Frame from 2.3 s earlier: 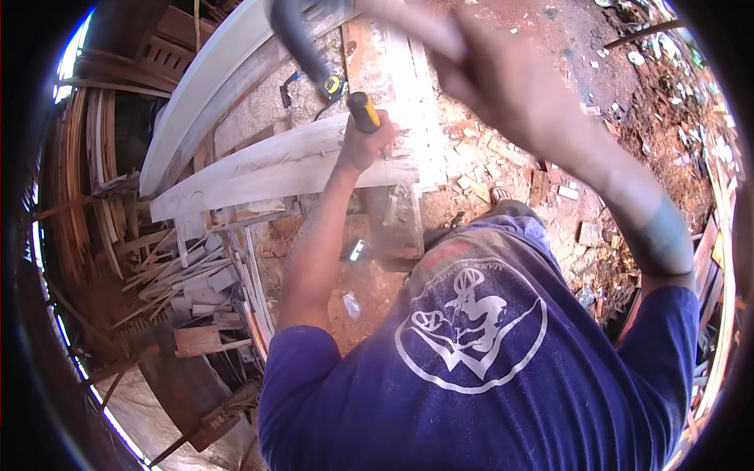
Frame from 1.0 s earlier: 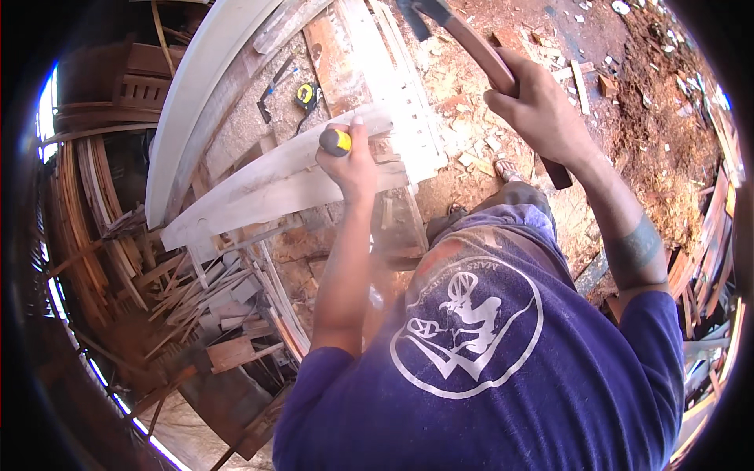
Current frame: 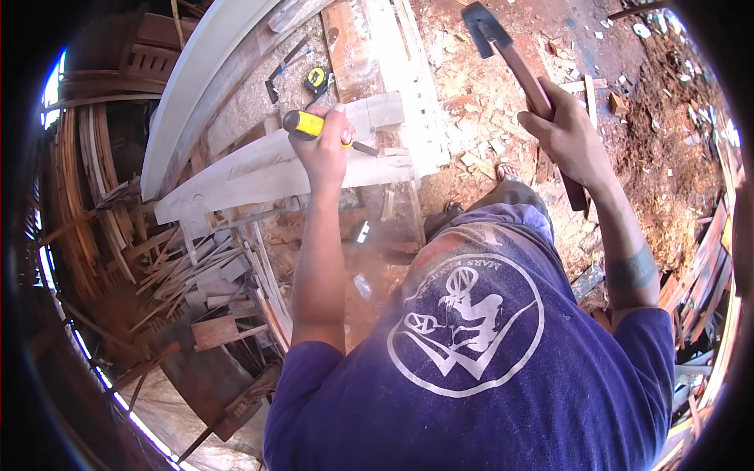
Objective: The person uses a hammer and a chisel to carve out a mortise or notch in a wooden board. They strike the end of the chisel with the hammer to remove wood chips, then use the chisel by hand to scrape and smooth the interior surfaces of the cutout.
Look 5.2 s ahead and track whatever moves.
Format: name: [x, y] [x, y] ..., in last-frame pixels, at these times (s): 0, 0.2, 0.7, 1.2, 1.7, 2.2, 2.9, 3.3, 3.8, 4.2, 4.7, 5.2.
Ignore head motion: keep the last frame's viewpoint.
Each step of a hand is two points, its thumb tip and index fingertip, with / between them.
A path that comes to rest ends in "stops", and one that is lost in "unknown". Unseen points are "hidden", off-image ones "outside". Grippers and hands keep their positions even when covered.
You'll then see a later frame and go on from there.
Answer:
chisel with yellow and black handle: [320, 130] [318, 112] [342, 103] [351, 89] [360, 86] [352, 95] [335, 123] [339, 139] [349, 144] [341, 113] [391, 143] [393, 129]
claw hammer with wooden handle: [528, 85] [492, 60] outside [498, 39] [373, 24] outside [291, 75] [330, 121] [312, 91] [489, 71] [572, 145] [573, 149]
left hand: [338, 107]/[333, 124] [344, 94]/[341, 111] [363, 94]/[362, 119] [374, 90]/[370, 104] [378, 92]/[375, 113] [371, 97]/[370, 121] [361, 109]/[359, 135] [360, 118]/[362, 141] [372, 124]/[367, 146] [361, 102]/[360, 127] [400, 144]/[389, 135] [400, 139]/[386, 128]
right hand: [529, 116]/[537, 112] [499, 89]/[506, 74] [390, 23]/[424, 3] outside [400, 19]/[402, 11] outside [358, 59]/[346, 51] [380, 88]/[349, 73] [391, 81]/[375, 61] [499, 110]/[502, 98] [570, 165]/[574, 167] [569, 163]/[574, 166]

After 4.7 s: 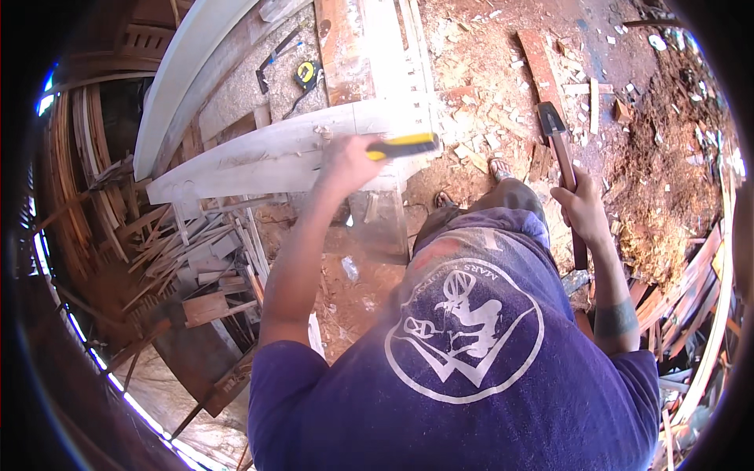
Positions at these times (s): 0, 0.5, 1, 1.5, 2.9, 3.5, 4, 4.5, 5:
chisel with yellow and black handle: [378, 150] [383, 133] [477, 160] [466, 145] [453, 141] [449, 146] [447, 149] [457, 163] [478, 187]
claw hammer with wooden handle: [565, 168] [567, 171] [565, 167] [568, 163] [605, 160] [582, 145] [621, 157] [573, 182] [587, 186]
left hand: [388, 152]/[377, 140] [389, 145]/[376, 131] [466, 167]/[464, 154] [465, 156]/[455, 144] [446, 149]/[439, 136] [441, 154]/[432, 141] [440, 160]/[430, 146] [460, 173]/[452, 157] [467, 184]/[472, 176]
right hand: [559, 189]/[564, 191] [560, 186]/[565, 188] [554, 185]/[561, 189] [557, 183]/[565, 187] [571, 178]/[572, 189] [569, 173]/[572, 177] [579, 175]/[580, 178] [559, 198]/[565, 200] [569, 201]/[574, 204]

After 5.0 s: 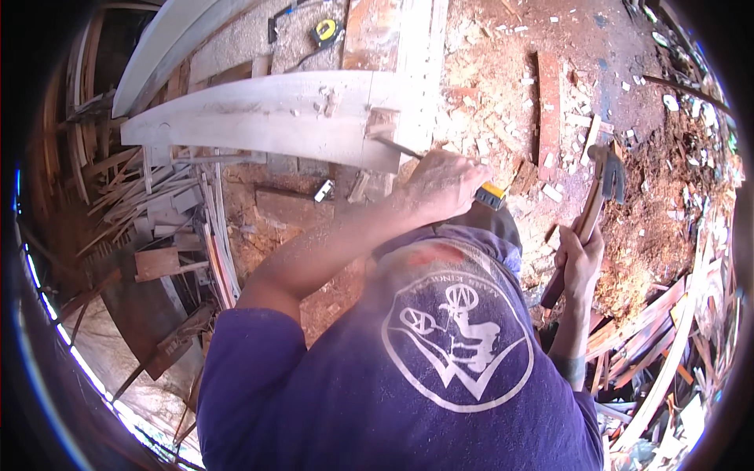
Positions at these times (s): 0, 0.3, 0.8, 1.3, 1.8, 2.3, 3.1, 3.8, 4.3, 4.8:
chisel with yellow and black handle: [481, 191] [514, 148] [503, 150] [491, 130] [489, 144] [401, 243] [318, 120] [325, 119] [322, 121] [325, 112]
claw hammer with wooden handle: [588, 215] [600, 210] [598, 208] [604, 195] [620, 195] [597, 213] [565, 200] [471, 97] outside hidden
left hand: [470, 186]/[476, 178] [492, 156]/[495, 147] [486, 157]/[487, 145] [481, 139]/[476, 129] [475, 153]/[473, 142] [416, 234]/[415, 233] [349, 120]/[332, 131] [360, 129]/[345, 134] [357, 127]/[346, 132] [357, 123]/[345, 128]
right hand: [567, 225]/[571, 229] [575, 220]/[580, 223] [573, 221]/[578, 223] [583, 209]/[584, 213] [577, 204]/[577, 210] [572, 220]/[576, 221] [542, 209]/[548, 217] [500, 142]/[503, 126] [410, 117]/[403, 77] [411, 83]/[398, 15]

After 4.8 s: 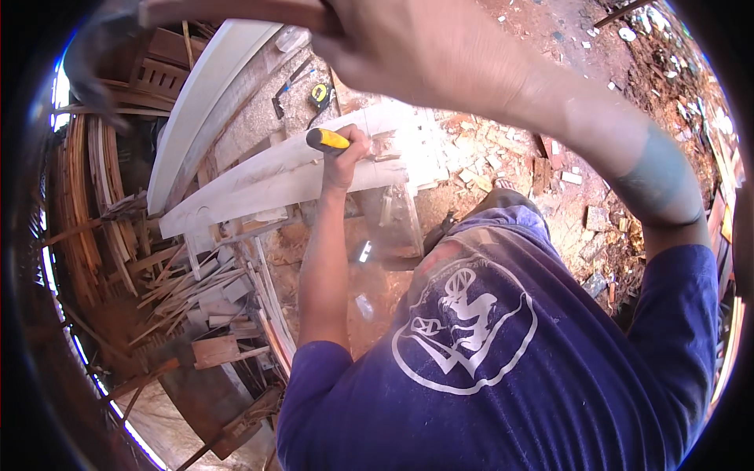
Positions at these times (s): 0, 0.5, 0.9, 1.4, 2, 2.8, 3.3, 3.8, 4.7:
chisel with yellow and black handle: [337, 142] [342, 145] [336, 144] [348, 136] [261, 167] [258, 140] [329, 99] [358, 110] [333, 111]
claw hammer with wooden handle: [236, 8] [343, 94] [457, 79] [565, 105] [562, 135] [553, 166] [557, 157] [526, 102] [482, 42]
left hand: [364, 145]/[356, 151] [368, 142]/[365, 147] [352, 120]/[346, 131] [353, 117]/[348, 131] [275, 148]/[280, 157] [256, 107]/[259, 112] [340, 75]/[338, 86] [381, 107]/[372, 120] [357, 94]/[351, 114]
right hand: [355, 57]/[335, 31] [416, 94]/[397, 79] [474, 105]/[474, 101] [553, 121]/[560, 124] [553, 149]/[560, 152] [543, 174]/[550, 182] [549, 169]/[558, 174] [526, 114]/[538, 114] [385, 11]/[398, 5]

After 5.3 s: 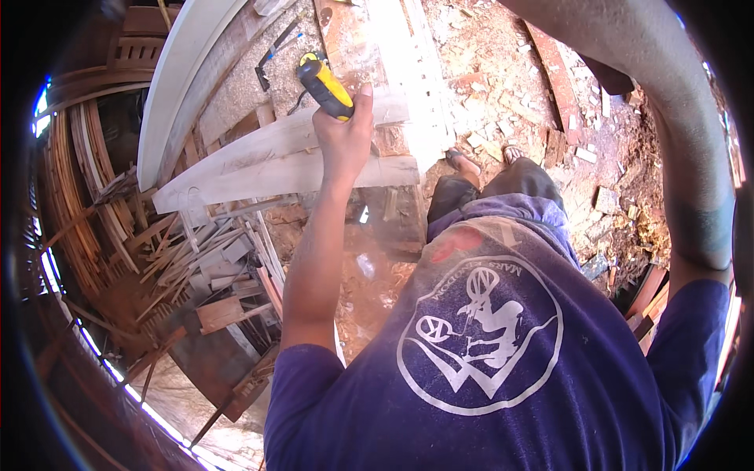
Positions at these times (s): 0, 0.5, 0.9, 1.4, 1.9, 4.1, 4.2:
chisel with yellow and black handle: [341, 106] [341, 111] [334, 124] [344, 117] [262, 176] [303, 118] [304, 116]
claw hammer with wooden handle: [613, 78] [555, 12] [522, 18] [380, 75] [603, 111] hidden hidden
left hand: [370, 86]/[368, 111] [378, 88]/[373, 111] [367, 102]/[362, 126] [370, 104]/[365, 126] [278, 143]/[289, 161] [319, 102]/[327, 114] [319, 100]/[327, 112]
right hand: outside outside outside [452, 53]/[444, 42] [588, 131]/[594, 134] [144, 81]/[135, 62] [132, 83]/[123, 67]

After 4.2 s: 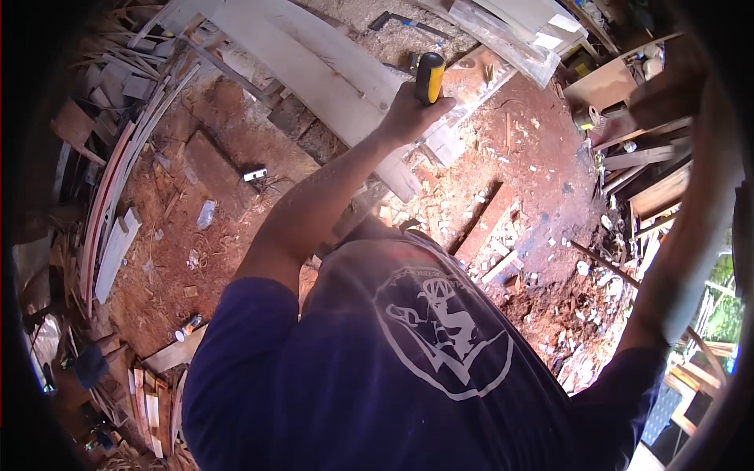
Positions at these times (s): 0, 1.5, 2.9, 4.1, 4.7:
chisel with yellow and black handle: [429, 92] [404, 98] [440, 107] [342, 76] [396, 99]
claw hammer with wooden handle: [666, 94] [614, 143] [682, 167] [637, 173] [617, 161]
left hand: [453, 102]/[439, 109] [434, 108]/[414, 120] [453, 121]/[449, 88] [367, 70]/[358, 88] [428, 106]/[406, 118]
right hand: [589, 56]/[592, 44] [584, 163]/[593, 168] [625, 145]/[631, 142] [602, 178]/[609, 184] [585, 169]/[591, 173]

